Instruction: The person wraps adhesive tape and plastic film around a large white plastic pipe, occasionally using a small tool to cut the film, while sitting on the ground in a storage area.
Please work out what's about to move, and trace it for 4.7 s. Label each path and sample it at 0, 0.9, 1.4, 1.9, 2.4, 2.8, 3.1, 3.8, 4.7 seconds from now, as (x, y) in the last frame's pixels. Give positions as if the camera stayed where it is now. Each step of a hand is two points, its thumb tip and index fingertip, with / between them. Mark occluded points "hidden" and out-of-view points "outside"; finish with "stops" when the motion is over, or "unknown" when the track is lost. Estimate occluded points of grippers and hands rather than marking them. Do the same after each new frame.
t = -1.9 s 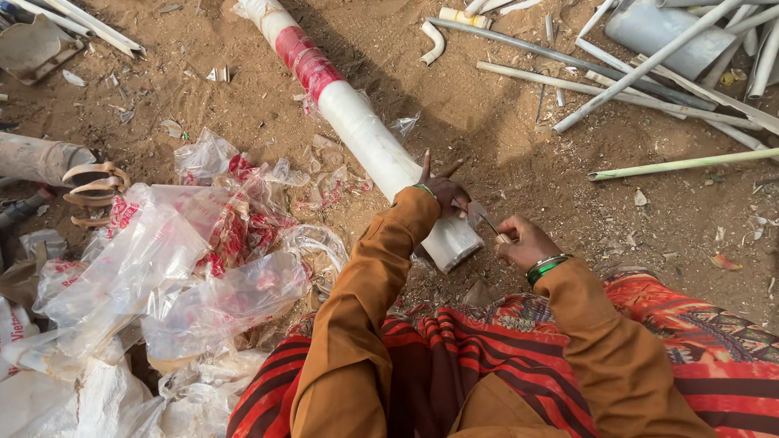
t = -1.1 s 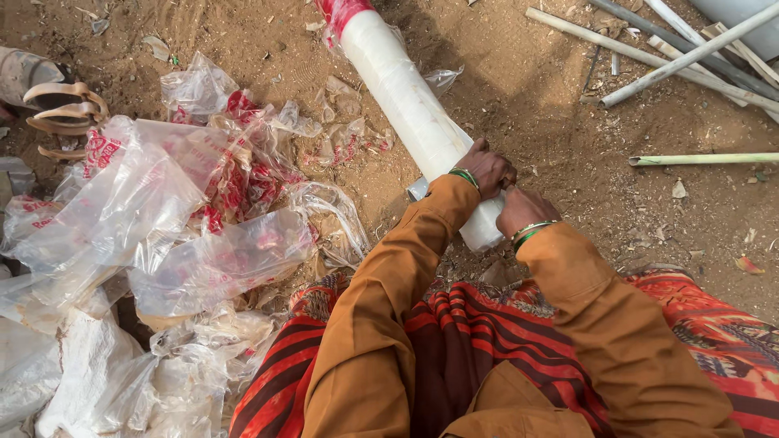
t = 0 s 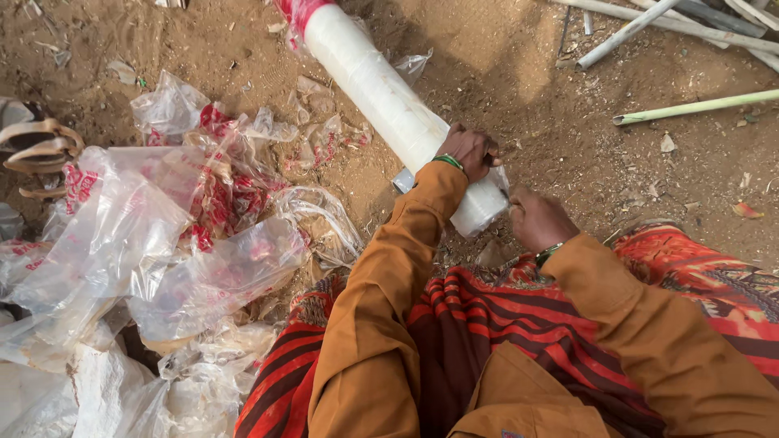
large white pipe with red band and plastic film: (383, 97) (355, 64) (376, 56) (360, 64) (367, 57) (350, 50) (347, 62) (348, 68) (357, 69)
small knife with wooden handle: (509, 201) (521, 216) (498, 167) (481, 154) (442, 134) (450, 113) (452, 108) (417, 97) (431, 130)
left hand: (493, 164)/(491, 162) (481, 159)/(475, 155) (496, 161)/(481, 126) (472, 179)/(435, 148) (484, 182)/(412, 152) (477, 184)/(414, 151) (467, 189)/(402, 165) (435, 150)/(375, 121) (401, 177)/(370, 153)
right hand: (522, 209)/(521, 204) (529, 221)/(532, 209) (487, 184)/(497, 188) (475, 167)/(483, 163) (436, 147)/(446, 132) (436, 131)/(444, 128) (437, 134)/(439, 126) (403, 112)/(410, 110) (426, 163)/(435, 151)

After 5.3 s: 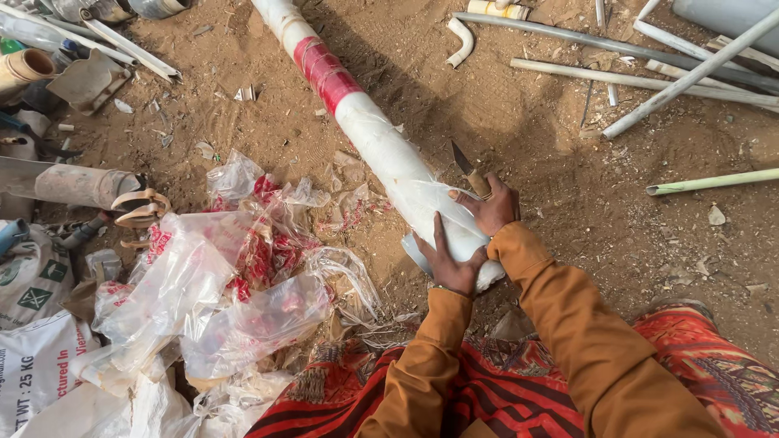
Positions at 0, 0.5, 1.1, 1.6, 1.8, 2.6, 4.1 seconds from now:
large white pipe with red band and plastic film: (377, 140) (380, 141) (361, 140) (358, 147) (364, 150) (355, 156) (369, 135)
small knife with wooden handle: (470, 172) (462, 170) (478, 201) (465, 179) (468, 184) (457, 225) (505, 249)
left hand: (487, 246)/(430, 206) (477, 261)/(423, 227) (468, 259)/(404, 240) (462, 260)/(405, 231) (456, 262)/(398, 234) (464, 264)/(397, 253) (468, 234)/(472, 232)
right hand: (449, 190)/(478, 183) (453, 191)/(476, 184) (446, 219)/(463, 221) (440, 196)/(454, 197) (441, 199)/(455, 202) (443, 243)/(458, 233) (485, 252)/(491, 259)

